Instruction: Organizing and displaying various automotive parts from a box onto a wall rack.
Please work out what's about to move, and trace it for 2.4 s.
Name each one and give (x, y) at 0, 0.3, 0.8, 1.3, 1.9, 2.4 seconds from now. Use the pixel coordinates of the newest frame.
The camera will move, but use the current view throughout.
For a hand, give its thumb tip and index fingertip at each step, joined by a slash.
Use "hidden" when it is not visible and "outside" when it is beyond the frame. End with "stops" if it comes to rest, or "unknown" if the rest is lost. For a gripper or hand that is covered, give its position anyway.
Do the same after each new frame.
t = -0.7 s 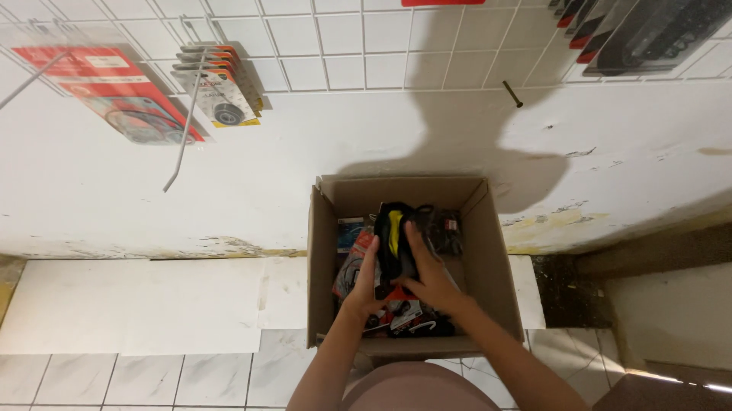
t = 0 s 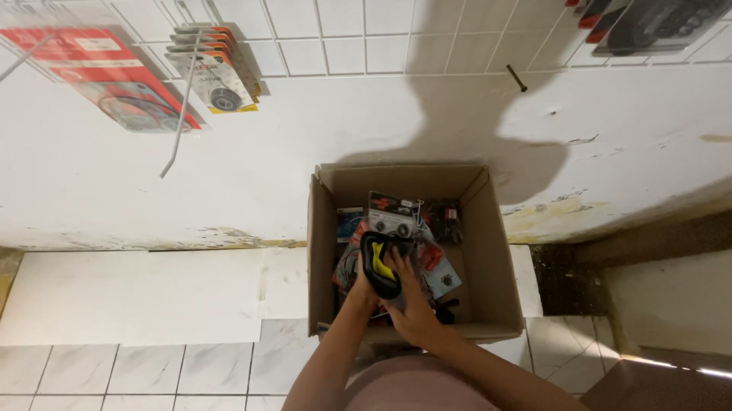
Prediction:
black and yellow cloth: (385, 266) (408, 214) (404, 216) (436, 209) (409, 209) (382, 261)
carded pack of round black parts: (391, 231) (396, 257) (398, 261) (407, 248) (393, 247) (388, 223)
left hand: (370, 233)/(391, 236) (377, 222)/(412, 228) (382, 235)/(408, 234) (388, 233)/(415, 229) (372, 208)/(402, 214) (356, 208)/(394, 221)
right hand: (383, 282)/(393, 242) (395, 234)/(421, 215) (401, 239)/(407, 222) (419, 218)/(424, 224) (400, 233)/(407, 219) (389, 283)/(385, 248)

